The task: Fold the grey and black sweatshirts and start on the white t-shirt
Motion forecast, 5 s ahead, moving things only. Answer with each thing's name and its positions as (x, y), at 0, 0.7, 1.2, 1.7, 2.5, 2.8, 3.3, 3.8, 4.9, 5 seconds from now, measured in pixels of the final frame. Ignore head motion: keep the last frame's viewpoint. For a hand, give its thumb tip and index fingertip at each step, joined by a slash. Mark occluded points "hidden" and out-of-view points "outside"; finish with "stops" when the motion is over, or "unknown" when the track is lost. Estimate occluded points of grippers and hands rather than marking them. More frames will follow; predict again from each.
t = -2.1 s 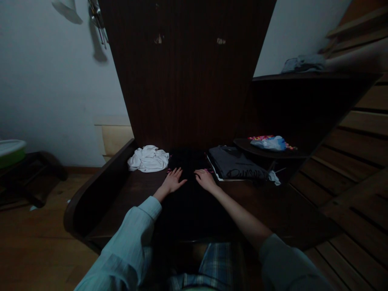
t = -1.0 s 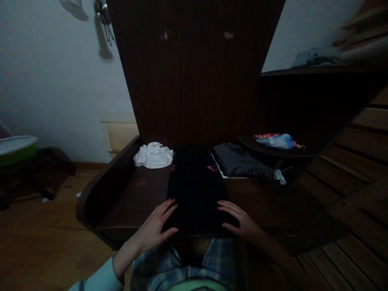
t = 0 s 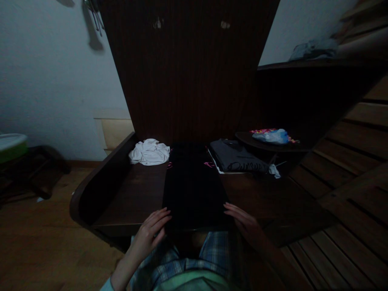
black sweatshirt with pink lettering: (193, 184) (193, 184) (194, 184) (193, 184) (194, 195) (194, 211) (195, 191) (194, 186) stops
left hand: (164, 228)/(172, 218) (171, 233)/(179, 218) (193, 230)/(198, 217) (194, 232)/(196, 218) (164, 248)/(179, 235) (161, 286)/(179, 274) (173, 181)/(174, 178) (169, 178)/(171, 173) (167, 174)/(168, 172) (167, 175)/(168, 173)
right hand: (234, 219)/(223, 214) (224, 227)/(216, 214) (204, 229)/(197, 216) (205, 227)/(199, 220) (245, 239)/(227, 231) (264, 270)/(243, 259) (222, 179)/(217, 176) (216, 180)/(214, 173) (215, 175)/(215, 172) (214, 175)/(215, 173)

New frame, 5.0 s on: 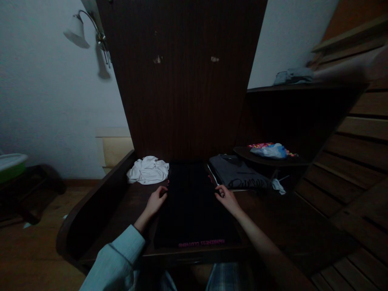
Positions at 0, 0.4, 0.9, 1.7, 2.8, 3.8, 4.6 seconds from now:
black sweatshirt with pink lettering: (193, 205) (193, 204) (193, 205) (194, 206) (193, 206) (194, 221) (192, 204)
left hand: (166, 195)/(167, 192) (167, 193)/(167, 192) (165, 197)/(163, 194) (160, 238)/(159, 219) (158, 237)/(162, 232) (160, 274)/(170, 265) (164, 184)/(160, 181)
right hand: (216, 194)/(216, 191) (217, 194)/(216, 192) (216, 198)/(216, 196) (237, 236)/(232, 217) (235, 234)/(229, 230) (245, 266)/(231, 260) (210, 185)/(213, 177)

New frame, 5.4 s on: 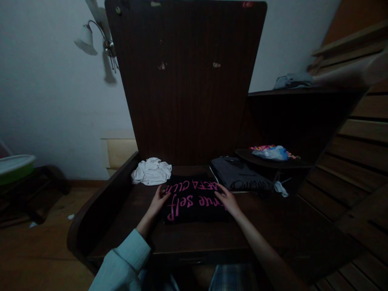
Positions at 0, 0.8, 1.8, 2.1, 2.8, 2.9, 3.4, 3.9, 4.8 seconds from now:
left hand: (171, 190)/(165, 181) (165, 212)/(164, 205) (170, 211)/(172, 210) (170, 211)/(171, 212) (169, 221)/(170, 212) (170, 222)/(171, 209) (169, 223)/(168, 220) (166, 222)/(163, 217) (166, 222)/(167, 217)
right hand: (215, 190)/(214, 183) (222, 206)/(221, 200) (220, 213)/(218, 205) (220, 207)/(218, 202) (224, 219)/(221, 199) (224, 218)/(220, 198) (224, 215)/(224, 201) (224, 217)/(229, 206) (226, 218)/(227, 207)

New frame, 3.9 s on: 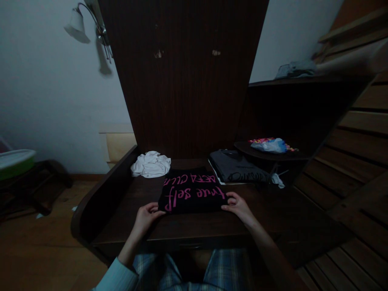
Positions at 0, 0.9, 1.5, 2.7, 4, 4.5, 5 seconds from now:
left hand: (165, 212)/(162, 208) (165, 212)/(166, 208) (165, 211)/(162, 208) (164, 211)/(164, 208) (167, 182)/(165, 175) (165, 180)/(167, 176) (168, 183)/(168, 175)
right hand: (221, 207)/(226, 197) (223, 208)/(224, 198) (223, 208)/(229, 202) (223, 208)/(226, 201) (209, 183)/(207, 179) (212, 178)/(210, 172) (208, 182)/(207, 177)

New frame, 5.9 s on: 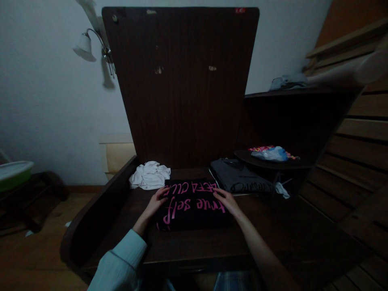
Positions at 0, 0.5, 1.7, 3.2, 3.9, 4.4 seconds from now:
left hand: (167, 199)/(170, 189) (168, 197)/(169, 189) (190, 211)/(192, 200) (186, 187)/(186, 184) (187, 186)/(181, 181) (187, 186)/(180, 181)
right hand: (213, 193)/(211, 189) (213, 193)/(211, 189) (190, 207)/(182, 198) (195, 185)/(194, 185) (192, 184)/(195, 180) (192, 183)/(196, 180)

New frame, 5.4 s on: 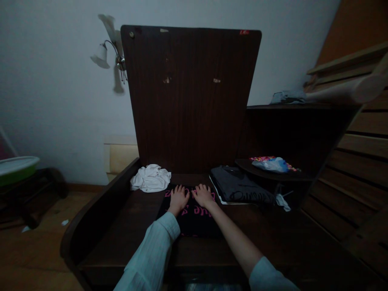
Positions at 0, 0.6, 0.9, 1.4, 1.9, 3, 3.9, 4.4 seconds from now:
black sweatshirt with pink lettering: (190, 209) (192, 211) (188, 211) (188, 210) (187, 205) (187, 227) (185, 222) (186, 219)
left hand: (188, 192)/(185, 187) (184, 200)/(183, 191) (163, 195)/(165, 194) (160, 191)/(162, 192) (155, 190)/(158, 189) (158, 192)/(163, 192) (157, 218)/(152, 220) (153, 222)/(153, 222)
right hand: (192, 190)/(195, 188) (193, 191)/(197, 190) (195, 195)/(198, 190) (193, 190)/(192, 185) (202, 225)/(194, 213) (215, 214)/(212, 224) (217, 217)/(208, 211) (219, 232)/(221, 244)

